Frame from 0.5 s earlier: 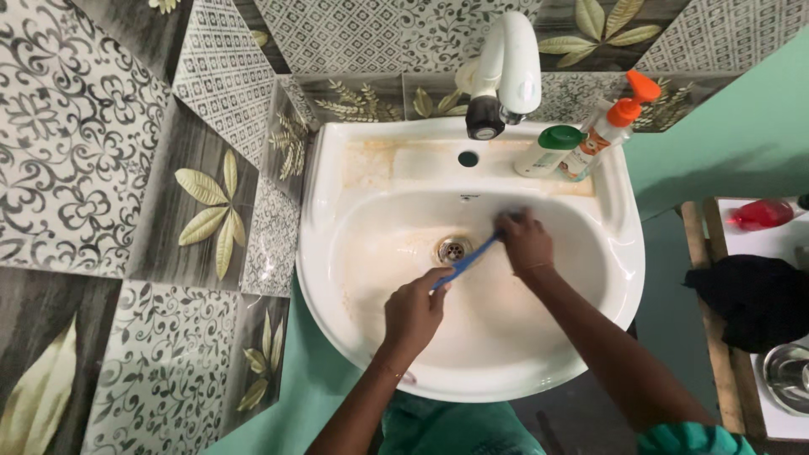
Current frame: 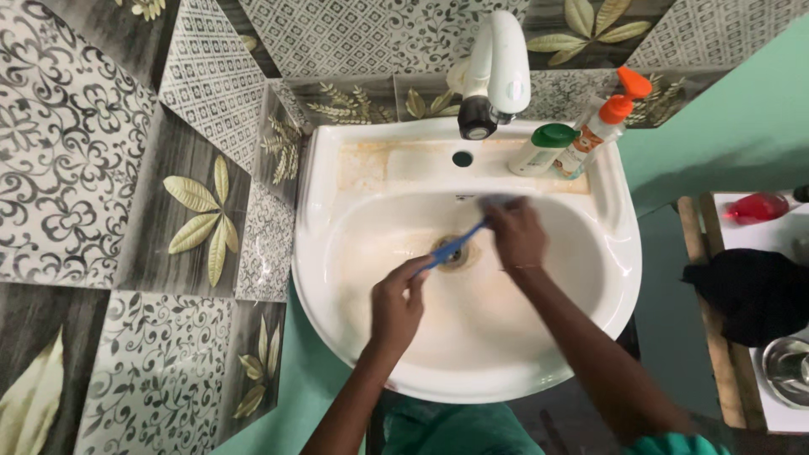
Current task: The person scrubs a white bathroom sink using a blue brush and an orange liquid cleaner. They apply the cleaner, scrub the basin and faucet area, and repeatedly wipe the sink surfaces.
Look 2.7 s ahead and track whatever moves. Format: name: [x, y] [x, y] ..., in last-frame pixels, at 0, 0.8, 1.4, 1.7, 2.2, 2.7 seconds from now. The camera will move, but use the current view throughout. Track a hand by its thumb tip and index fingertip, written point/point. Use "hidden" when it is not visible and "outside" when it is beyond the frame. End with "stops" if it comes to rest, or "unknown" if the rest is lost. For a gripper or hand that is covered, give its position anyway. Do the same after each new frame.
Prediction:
blue scrub brush: [465, 238] [420, 214] [377, 187] [351, 174] [290, 182] [286, 214]
left hand: [424, 271]/[427, 257] [387, 226]/[386, 219] [325, 193]/[329, 194] [304, 185]/[303, 192] [266, 166]/[250, 168] [238, 195]/[237, 191]
right hand: [490, 220]/[487, 210] [455, 198]/[452, 188] [423, 181]/[419, 163] [391, 166]/[387, 146] [298, 215]/[303, 200] [307, 227]/[303, 204]

